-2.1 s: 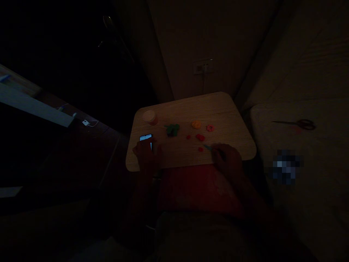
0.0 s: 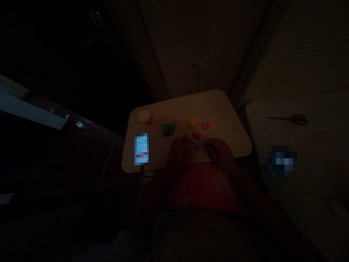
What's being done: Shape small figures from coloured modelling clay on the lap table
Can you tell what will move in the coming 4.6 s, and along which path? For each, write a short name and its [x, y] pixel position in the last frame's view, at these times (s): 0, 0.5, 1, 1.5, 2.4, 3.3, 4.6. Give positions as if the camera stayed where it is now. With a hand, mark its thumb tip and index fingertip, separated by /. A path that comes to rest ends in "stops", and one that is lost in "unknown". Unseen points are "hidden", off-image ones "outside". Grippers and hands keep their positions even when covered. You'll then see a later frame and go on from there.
blue plastic sculpting tool: [201, 145] [209, 141] [205, 144] [201, 144] stops
left hand: [191, 149]/[193, 143] [198, 149]/[199, 148] stops
right hand: [206, 147]/[205, 148] [215, 145]/[214, 144] [210, 148]/[208, 148] [204, 148]/[202, 148] [205, 146]/[204, 148] [204, 144]/[206, 146] [203, 144]/[205, 146]

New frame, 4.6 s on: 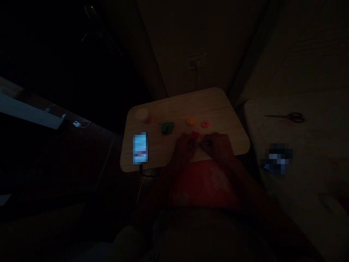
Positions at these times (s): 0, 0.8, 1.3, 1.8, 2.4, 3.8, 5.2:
blue plastic sculpting tool: [201, 143] [212, 138] [205, 140] [205, 142] [204, 142] [206, 142] hidden
red clay lump: [195, 134] [195, 134] [195, 134] [195, 134] [195, 134] [195, 134] [201, 138]
left hand: [195, 145]/[196, 141] [200, 145]/[203, 144] [200, 145]/[203, 137] [201, 145]/[201, 137] [200, 145]/[201, 138] [196, 144]/[191, 144] [206, 144]/[201, 140]
right hand: [202, 142]/[203, 145] [217, 138]/[217, 141] [207, 141]/[207, 142] [207, 140]/[208, 143] [205, 141]/[207, 143] [210, 138]/[211, 139] [206, 138]/[206, 137]

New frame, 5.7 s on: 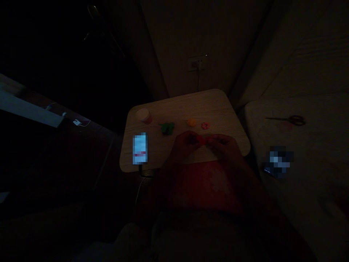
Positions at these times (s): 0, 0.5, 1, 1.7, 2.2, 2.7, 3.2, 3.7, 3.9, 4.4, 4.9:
blue plastic sculpting tool: hidden hidden hidden [218, 146] [217, 144] [210, 143] [204, 142] [204, 142] [204, 142] [204, 143] [207, 145]
small red clay ball: hidden hidden hidden hidden hidden hidden [190, 137] [196, 144] stops
left hand: [205, 144]/[199, 138] [205, 143]/[197, 135] [204, 142]/[195, 136] [205, 143]/[196, 137] [202, 141]/[195, 133] [184, 139]/[185, 133] [194, 139]/[193, 137] [201, 149]/[198, 145] [202, 148]/[201, 144] [198, 143]/[197, 140] [195, 144]/[196, 144]
right hand: [206, 140]/[207, 141] [204, 141]/[204, 143] [207, 139]/[205, 141] [206, 145]/[205, 142] [208, 143]/[205, 139] [201, 136]/[199, 134] [200, 145]/[198, 138] [199, 148]/[195, 145] [198, 148]/[196, 150] [202, 147]/[202, 140] [211, 145]/[209, 144]

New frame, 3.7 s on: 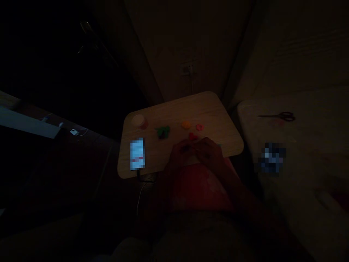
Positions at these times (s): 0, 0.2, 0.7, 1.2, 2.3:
right hand: [195, 150]/[190, 147] [194, 150]/[192, 152] [197, 149]/[197, 142] [207, 146]/[205, 145] [196, 146]/[195, 144]

